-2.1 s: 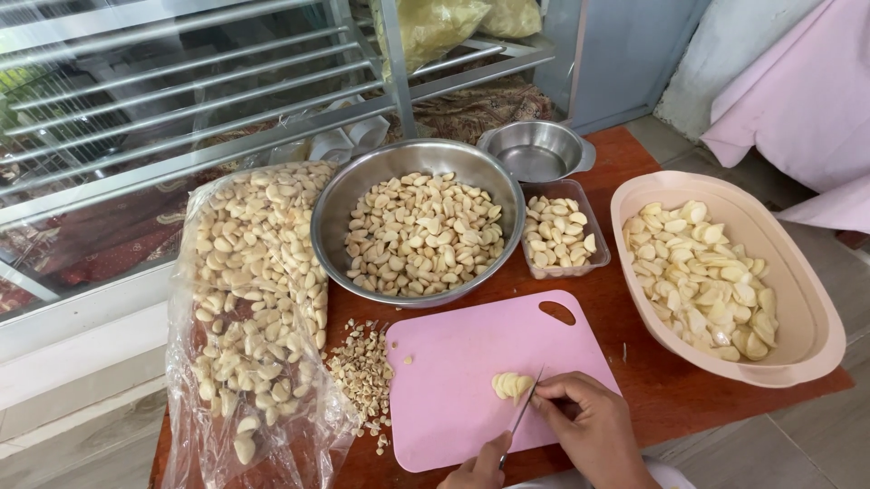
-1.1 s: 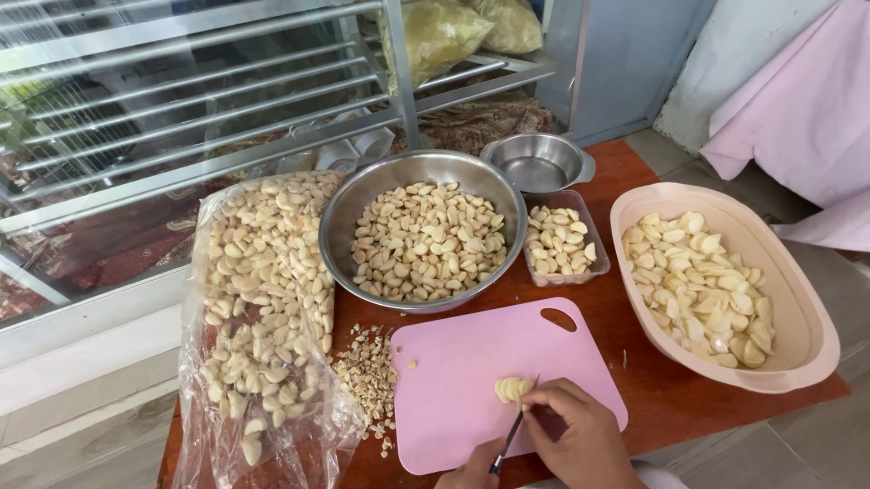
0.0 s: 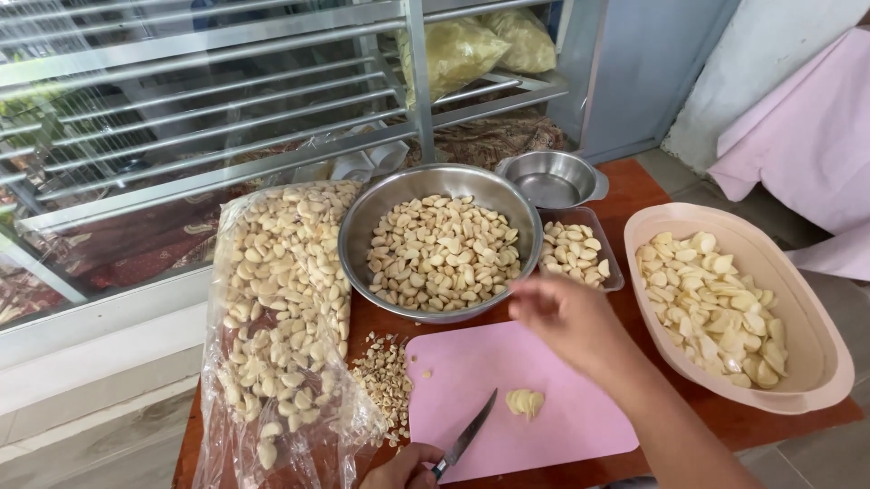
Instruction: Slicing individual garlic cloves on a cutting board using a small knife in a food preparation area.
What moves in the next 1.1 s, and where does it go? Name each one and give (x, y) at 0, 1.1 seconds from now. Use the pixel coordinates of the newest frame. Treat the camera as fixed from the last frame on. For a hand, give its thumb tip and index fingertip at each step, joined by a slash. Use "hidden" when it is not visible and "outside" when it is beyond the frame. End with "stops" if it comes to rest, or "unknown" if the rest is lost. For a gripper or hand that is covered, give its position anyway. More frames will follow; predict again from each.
small knife with dark handle: (464, 439) (506, 416)
sliced garlic clove: (525, 402) (556, 386)
left hand: (427, 472)/(444, 459) (472, 430)/(493, 425)
right hand: (520, 321)/(510, 297) (553, 401)/(537, 377)

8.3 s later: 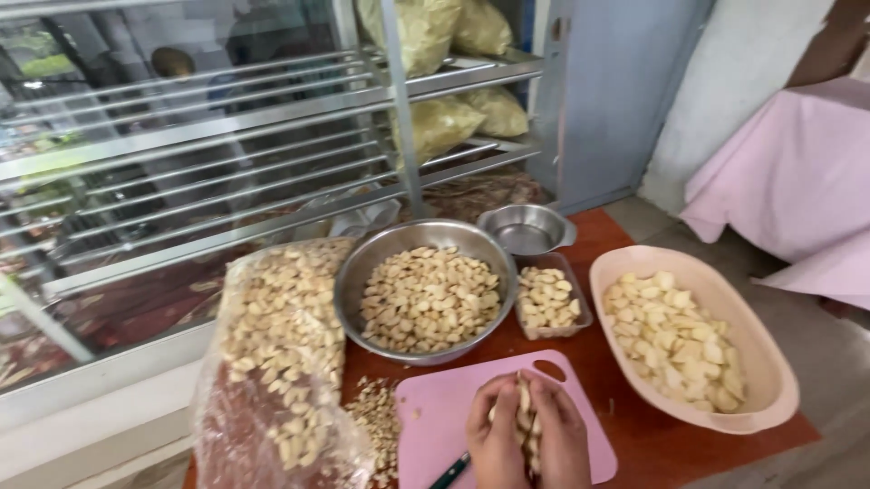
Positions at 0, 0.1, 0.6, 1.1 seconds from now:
handful of peeled garlic cloves: (526, 421) (555, 415) (616, 416) (619, 398)
left hand: (537, 478)/(540, 472) (553, 448)/(556, 443) (578, 372)/(595, 367) (561, 369)/(571, 353)
right hand: (534, 384)/(523, 376) (560, 377)/(552, 369) (648, 376)/(601, 366) (674, 381)/(641, 353)

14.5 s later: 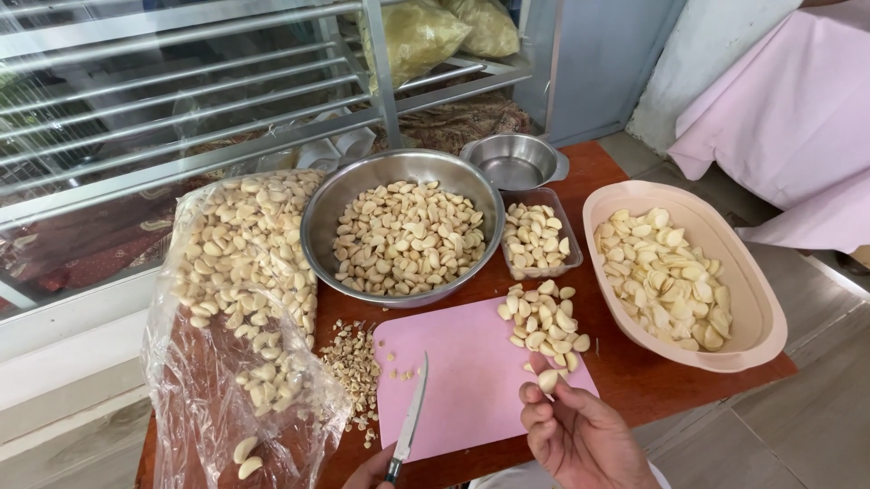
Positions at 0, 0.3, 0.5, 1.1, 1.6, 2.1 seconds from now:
small knife with dark handle: hidden (397, 415) (421, 410) (441, 396) (502, 408) (504, 410)
whole peeled garlic clove: (548, 380) (540, 387) (524, 393) (509, 397) (495, 402) (500, 402)
right hand: (557, 388)/(532, 364) (549, 390)/(525, 375) (535, 396)/(514, 383) (518, 407)/(498, 386) (507, 414)/(490, 386) (511, 418)/(496, 388)

